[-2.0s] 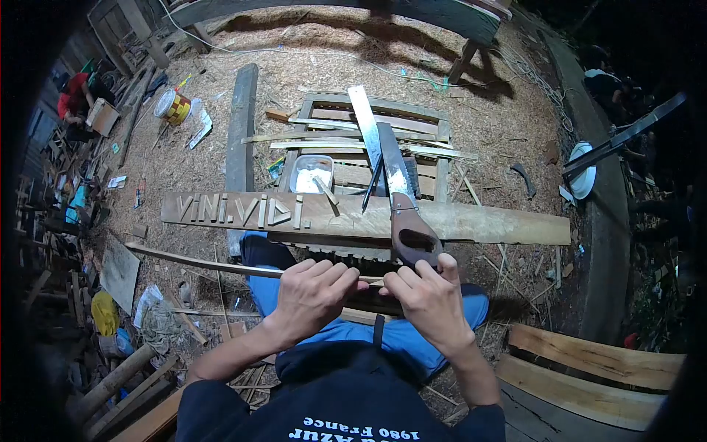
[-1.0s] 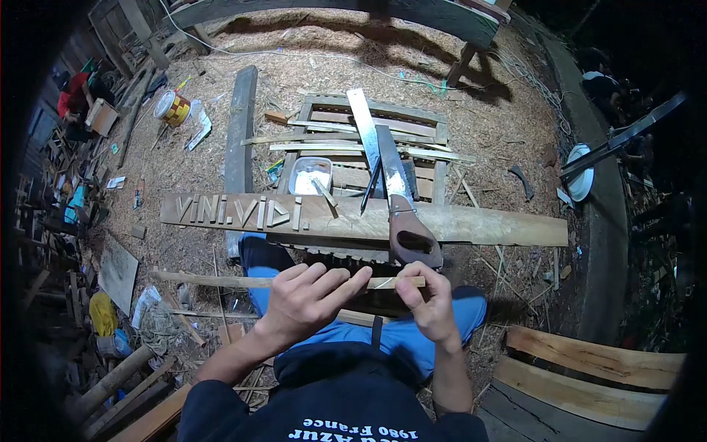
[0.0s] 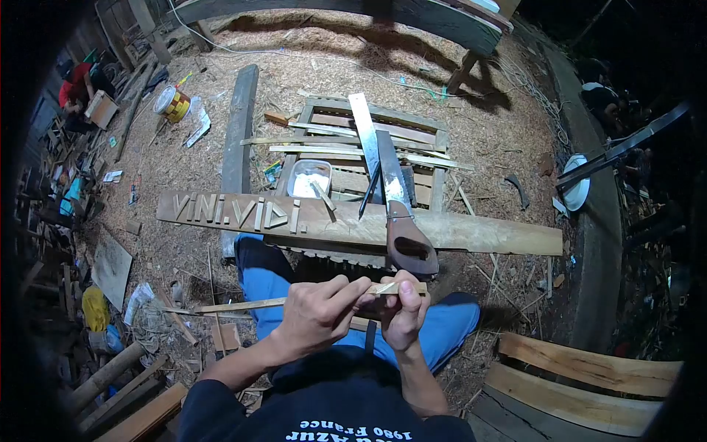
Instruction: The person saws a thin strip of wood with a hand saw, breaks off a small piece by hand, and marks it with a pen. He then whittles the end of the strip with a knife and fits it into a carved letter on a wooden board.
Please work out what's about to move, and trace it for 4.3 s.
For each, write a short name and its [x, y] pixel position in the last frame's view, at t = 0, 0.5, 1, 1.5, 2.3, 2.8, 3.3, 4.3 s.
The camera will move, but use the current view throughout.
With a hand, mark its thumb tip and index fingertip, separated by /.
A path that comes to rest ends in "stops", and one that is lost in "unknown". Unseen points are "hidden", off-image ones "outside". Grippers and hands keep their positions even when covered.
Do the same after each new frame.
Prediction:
thin wooden strip: [282, 302] [273, 284] [374, 244] [368, 304] [349, 322] [365, 322] stops
hand saw with brown handle: [398, 206] [398, 206] [399, 204] [463, 233] [438, 235] [432, 244] [438, 250] [435, 251]
left hand: [364, 297]/[367, 279] [358, 277]/[365, 253] [361, 259]/[374, 234] [416, 252]/[433, 225] [411, 252]/[426, 225] [419, 250]/[426, 230] [419, 244]/[429, 224] [419, 247]/[428, 224]
right hand: [406, 277]/[392, 299] [403, 271]/[421, 240] [390, 260]/[404, 228] [451, 274]/[469, 261] [427, 277]/[446, 259] [420, 285]/[437, 265] [434, 292]/[445, 272] [432, 296]/[439, 278]

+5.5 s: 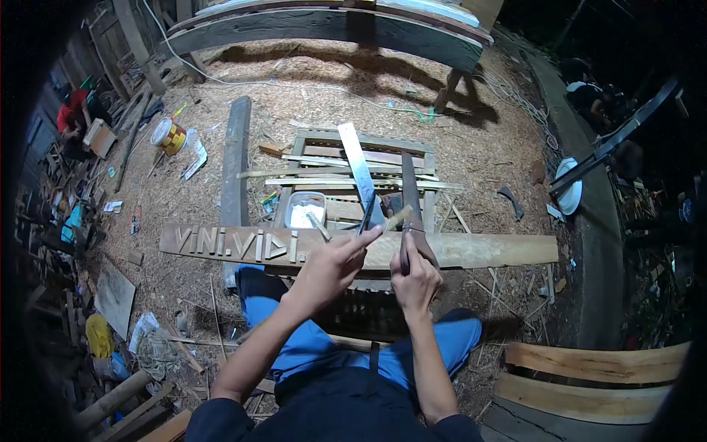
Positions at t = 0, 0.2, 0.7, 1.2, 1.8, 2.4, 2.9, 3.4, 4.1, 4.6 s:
thin wooden strip: [376, 232] [285, 299] [273, 307] [266, 319] [263, 309] [269, 330] [273, 335] [265, 294] [266, 322] [276, 317]
left hand: [360, 257]/[378, 226] [347, 279]/[368, 247] [340, 304]/[367, 276] [353, 306]/[364, 286] [357, 313]/[362, 288] [363, 317]/[351, 308] [362, 309]/[352, 302] [351, 311]/[346, 298] [348, 311]/[342, 302] [357, 311]/[350, 305]
right hand: [398, 252]/[409, 231] [395, 260]/[403, 241] [398, 285]/[386, 265] [406, 289]/[395, 279] [374, 306]/[389, 289] [373, 313]/[387, 302] [373, 307]/[386, 291] [366, 315]/[374, 309] [364, 309]/[374, 306] [367, 313]/[370, 301]

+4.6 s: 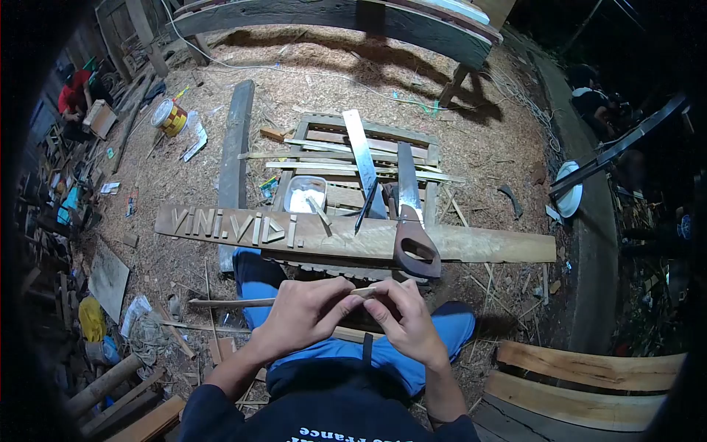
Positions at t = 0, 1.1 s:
thin wooden strip: [272, 302] [267, 318]

